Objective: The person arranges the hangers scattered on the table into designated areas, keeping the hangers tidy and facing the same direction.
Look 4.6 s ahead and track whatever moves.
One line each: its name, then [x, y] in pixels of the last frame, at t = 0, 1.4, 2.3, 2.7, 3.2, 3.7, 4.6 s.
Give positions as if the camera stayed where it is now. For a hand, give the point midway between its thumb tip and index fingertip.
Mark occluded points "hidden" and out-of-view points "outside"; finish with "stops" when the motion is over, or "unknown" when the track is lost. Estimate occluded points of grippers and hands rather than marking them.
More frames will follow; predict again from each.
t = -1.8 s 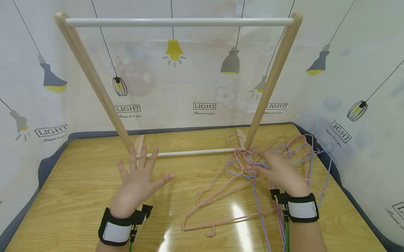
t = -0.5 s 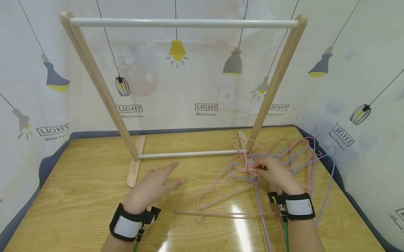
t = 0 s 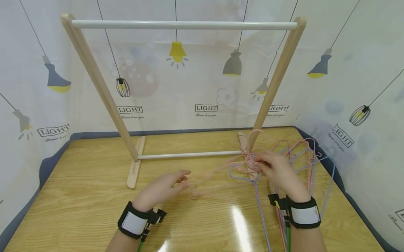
pink hanger with small hooks: [243, 175] [204, 151] [159, 115] [137, 97] [130, 94] [106, 85] [115, 92]
left hand: [192, 174] [134, 156] [94, 148] [79, 145] [73, 144] [63, 145] [67, 145]
right hand: [251, 162] [262, 147] [273, 152] [277, 154] [280, 156] stops

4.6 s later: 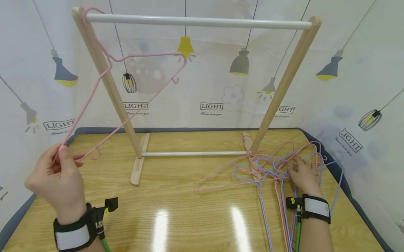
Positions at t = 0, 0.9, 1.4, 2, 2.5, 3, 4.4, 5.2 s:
pink notched hanger: [249, 169] [248, 168] [247, 164] [248, 168] [249, 168] [249, 168] [250, 160] [243, 158]
right hand: [286, 160] [289, 161] [289, 155] [288, 161] [287, 161] [288, 157] [295, 151] [288, 147]

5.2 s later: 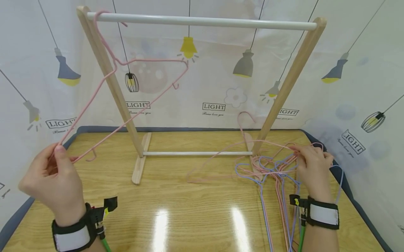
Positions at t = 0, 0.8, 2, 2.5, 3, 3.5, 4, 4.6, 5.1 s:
pink notched hanger: [245, 158] [239, 148] [238, 146] [237, 146] [235, 150] [233, 151] [213, 143] [161, 108] [133, 89]
left hand: [67, 141] [58, 142] [49, 141] [109, 137] [165, 150] [160, 161] [140, 157] [103, 146] [90, 140]
right hand: [291, 148] [293, 146] [299, 146] [298, 147] [293, 147] [284, 147] [281, 146] [290, 144] [290, 144]

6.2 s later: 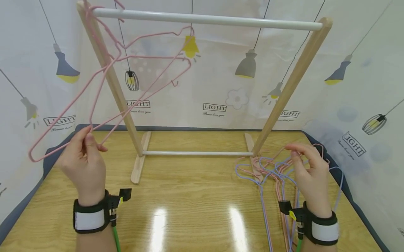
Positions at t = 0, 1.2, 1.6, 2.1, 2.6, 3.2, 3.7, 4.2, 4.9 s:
pink notched hanger: [129, 74] [134, 83] stops
blue hanger: [301, 183] [301, 183] [301, 183] [301, 183] [303, 183] [305, 179] [306, 170] [302, 165] [302, 159]
left hand: [96, 127] [90, 129] [87, 130] [84, 130] [84, 131] [80, 130] [77, 131] stops
right hand: [286, 148] [284, 148] [281, 159] [293, 182] [293, 187] [301, 172] [302, 159] [299, 153] [295, 152]

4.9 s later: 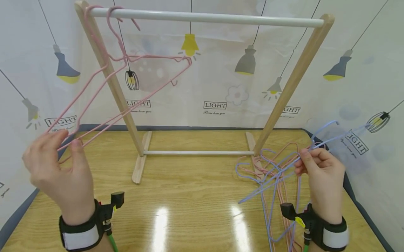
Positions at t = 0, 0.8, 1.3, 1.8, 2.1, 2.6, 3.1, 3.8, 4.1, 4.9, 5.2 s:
blue hanger: [303, 158] [286, 162] [278, 163] [278, 163] [275, 163] [263, 162] [233, 146] [218, 127] [217, 115] [252, 85] [260, 79]
left hand: [78, 134] [165, 149] [213, 175] [216, 189] [213, 186] [196, 181] [169, 169] [154, 162] [159, 159] [202, 135] [218, 128]
right hand: [296, 151] [280, 154] [273, 156] [276, 154] [273, 153] [272, 154] [287, 151] [297, 147] [292, 146] [272, 151] [271, 151]

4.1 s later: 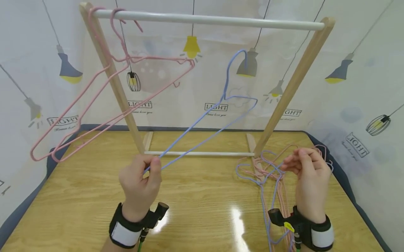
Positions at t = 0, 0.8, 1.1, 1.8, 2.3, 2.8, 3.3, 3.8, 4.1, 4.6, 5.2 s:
blue hanger: [218, 116] [253, 86] [260, 81] [278, 89] [285, 89] [285, 91] [282, 92] [280, 94] stops
blue hanger: [296, 185] [296, 185] [296, 185] [296, 185] [296, 185] [294, 186] [294, 186] [293, 181] [287, 177] [280, 172] [271, 170]
left hand: [160, 159] [203, 136] [219, 129] [247, 134] [257, 143] [262, 146] [255, 146] [248, 150] [239, 155] [241, 172] [230, 175]
right hand: [292, 148] [273, 152] [271, 153] [270, 152] [265, 161] [271, 172] [273, 175] [274, 171] [271, 163] [263, 156] [258, 155]

